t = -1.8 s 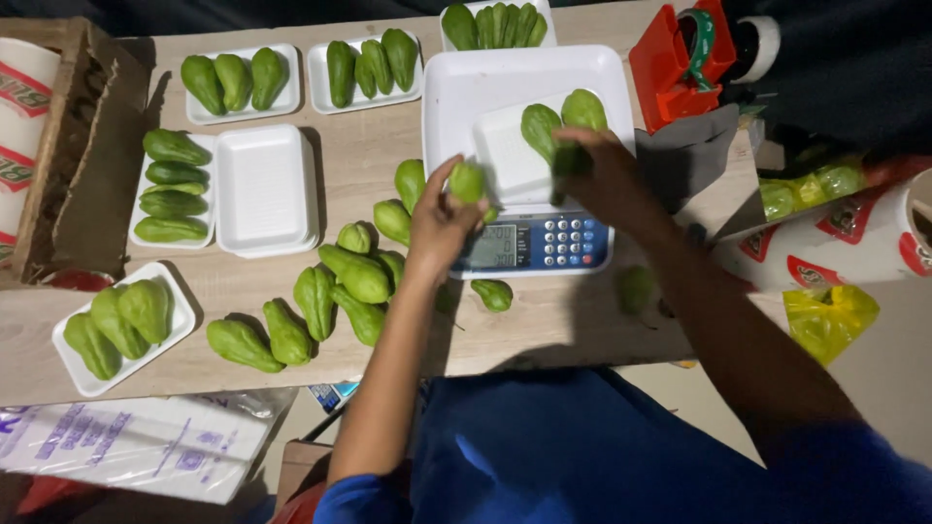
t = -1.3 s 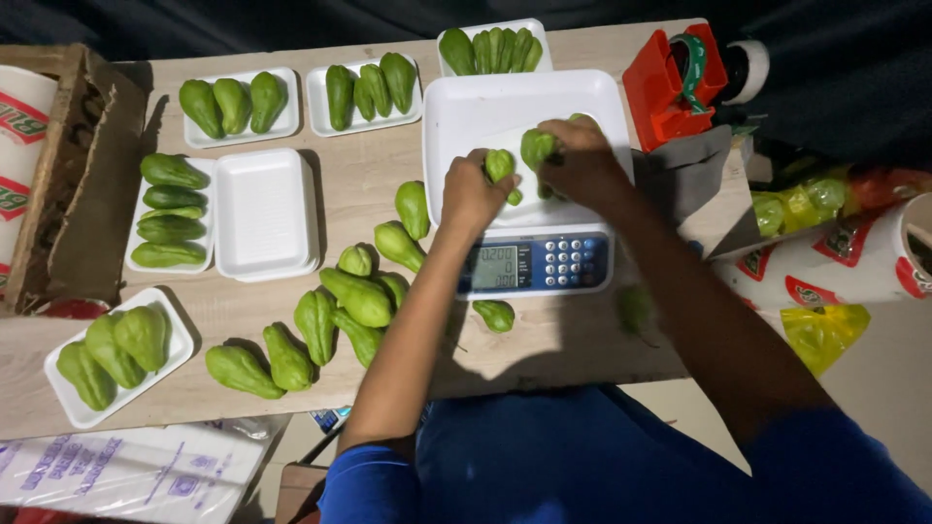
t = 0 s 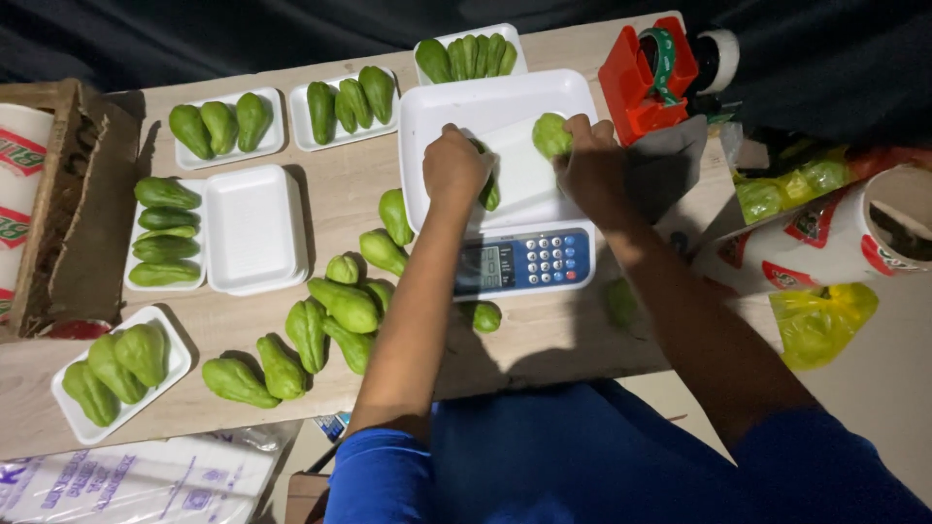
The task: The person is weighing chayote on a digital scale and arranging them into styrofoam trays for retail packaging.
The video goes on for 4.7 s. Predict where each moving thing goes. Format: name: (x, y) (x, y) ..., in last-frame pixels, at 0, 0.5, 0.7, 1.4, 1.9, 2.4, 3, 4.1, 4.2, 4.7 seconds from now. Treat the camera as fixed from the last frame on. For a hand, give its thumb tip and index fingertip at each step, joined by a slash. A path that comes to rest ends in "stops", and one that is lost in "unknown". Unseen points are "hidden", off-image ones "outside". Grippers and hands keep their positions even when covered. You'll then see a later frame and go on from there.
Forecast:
small light green chayote: hidden hidden hidden (512, 148) (515, 176) (513, 173) stops
small green chayote: (550, 137) (552, 140) (552, 140) (533, 151) (531, 152) (529, 154) (527, 153) (536, 163) stops
left hand: (478, 156)/(454, 140) (482, 164)/(451, 145) (479, 168)/(449, 150) (517, 145)/(503, 131) (510, 151)/(495, 144) (499, 173)/(495, 148) (506, 171)/(492, 147) (399, 291)/(397, 297) (421, 311)/(417, 310) (449, 327)/(422, 309)
right hand: (559, 159)/(567, 128) (564, 167)/(571, 134) (563, 167)/(571, 137) (532, 168)/(536, 134) (535, 169)/(534, 136) (536, 157)/(532, 142) (530, 158)/(535, 142) (535, 253)/(537, 236) (513, 280)/(513, 263) (485, 337)/(488, 307)

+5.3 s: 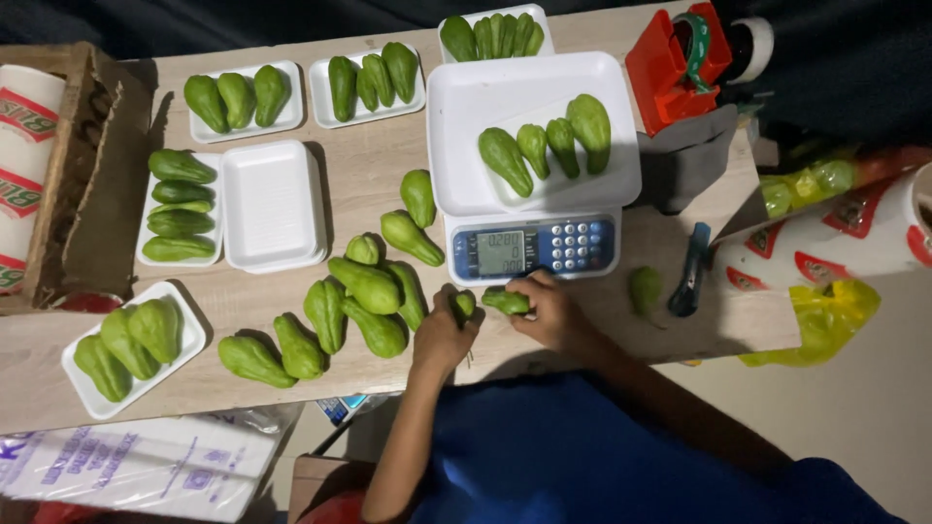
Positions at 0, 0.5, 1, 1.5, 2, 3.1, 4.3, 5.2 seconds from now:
small pear-shaped chayote: (507, 301) (583, 174) (561, 155) (566, 152) (566, 152) (604, 157) (654, 198) (535, 323)
small slender chayote with stem: (463, 304) (491, 293) (485, 287) (498, 303) (518, 329) (534, 223) (556, 154) (556, 154)
left hand: (478, 320)/(452, 292) (497, 314)/(479, 292) (491, 309)/(471, 286) (490, 322)/(489, 300) (503, 339)/(517, 321) (526, 248)/(513, 189) (563, 142)/(514, 96) (468, 131)/(470, 105)
right hand: (511, 319)/(505, 290) (595, 193)/(584, 152) (567, 174)/(553, 171) (630, 114)/(618, 66) (630, 139)/(614, 105) (591, 177)/(604, 141) (646, 206)/(659, 173) (531, 341)/(519, 312)

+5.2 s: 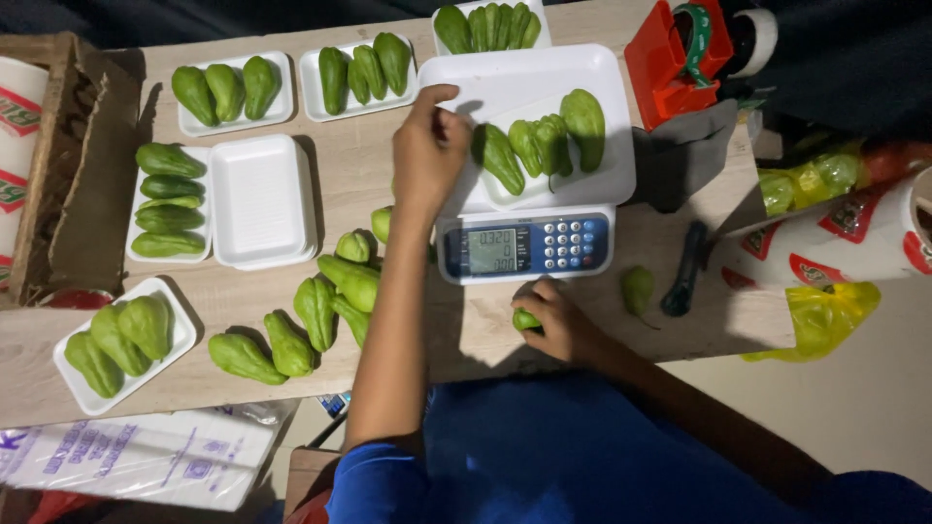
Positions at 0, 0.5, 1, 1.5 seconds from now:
small slender chayote with stem: (546, 146) (545, 138) (641, 81) (705, 117)
left hand: (457, 122)/(458, 95) (430, 115)/(431, 92) (421, 102)/(421, 73) (517, 116)/(522, 76)
right hand: (523, 335)/(511, 305) (536, 156)/(539, 110) (632, 103)/(642, 64) (685, 133)/(705, 98)

